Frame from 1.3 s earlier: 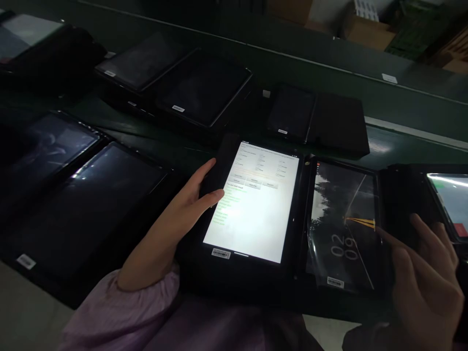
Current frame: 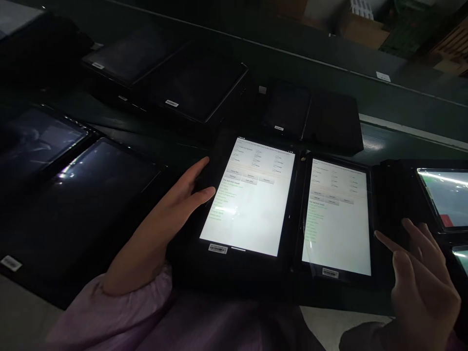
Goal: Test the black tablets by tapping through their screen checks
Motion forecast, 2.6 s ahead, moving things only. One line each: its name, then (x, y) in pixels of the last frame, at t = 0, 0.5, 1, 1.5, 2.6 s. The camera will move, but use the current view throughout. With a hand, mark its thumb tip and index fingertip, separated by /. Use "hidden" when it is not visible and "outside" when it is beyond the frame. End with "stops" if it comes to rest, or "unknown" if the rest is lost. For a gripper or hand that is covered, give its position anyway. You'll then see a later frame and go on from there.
left hand: (216, 181)/(208, 158) (230, 226)/(211, 167) (228, 198)/(203, 157) (212, 205)/(198, 166) (209, 209)/(200, 174)
right hand: (391, 251)/(376, 236) (359, 265)/(347, 252) (367, 276)/(353, 262) (346, 278)/(330, 270) (385, 239)/(370, 225)

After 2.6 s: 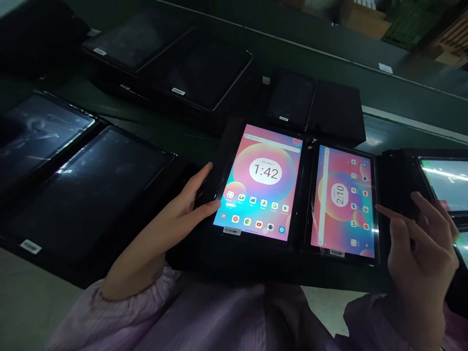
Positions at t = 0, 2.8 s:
left hand: (222, 193)/(210, 162) (219, 160)/(218, 154)
right hand: (389, 219)/(373, 208) (398, 214)/(393, 203)

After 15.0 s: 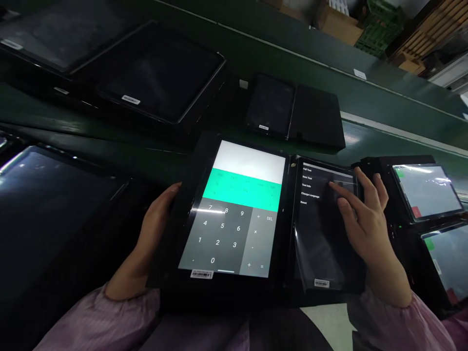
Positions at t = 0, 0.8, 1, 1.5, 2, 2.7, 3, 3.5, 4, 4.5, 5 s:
black tray holding two tablets: (285, 217) (286, 221) (290, 224) (288, 225) (284, 220) (277, 223) stops
left hand: (177, 189)/(189, 187) (177, 188)/(190, 180) (178, 191)/(194, 181) (174, 201)/(192, 189) (172, 204)/(189, 189) (153, 235)/(202, 215) (172, 235)/(211, 215) (144, 236)/(194, 205) (136, 215)/(178, 195) (143, 215)/(182, 201) (148, 214)/(183, 200)
right hand: (341, 202)/(331, 186) (339, 218)/(326, 202) (346, 232)/(337, 211) (267, 237)/(256, 218) (268, 215)/(263, 203) (237, 233)/(227, 220) (262, 227)/(253, 213) (265, 216)/(261, 204) (283, 219)/(273, 203) (266, 214)/(260, 200) (249, 203)/(255, 181)

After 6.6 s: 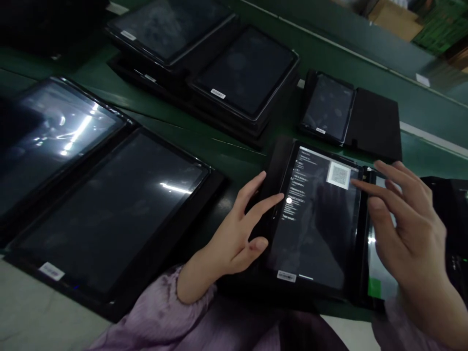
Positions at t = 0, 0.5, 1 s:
left hand: (264, 251)/(283, 196) (262, 245)/(280, 198) (257, 230)/(277, 198)
right hand: (368, 201)/(350, 182) (356, 191)/(338, 176) (353, 223)/(334, 204)

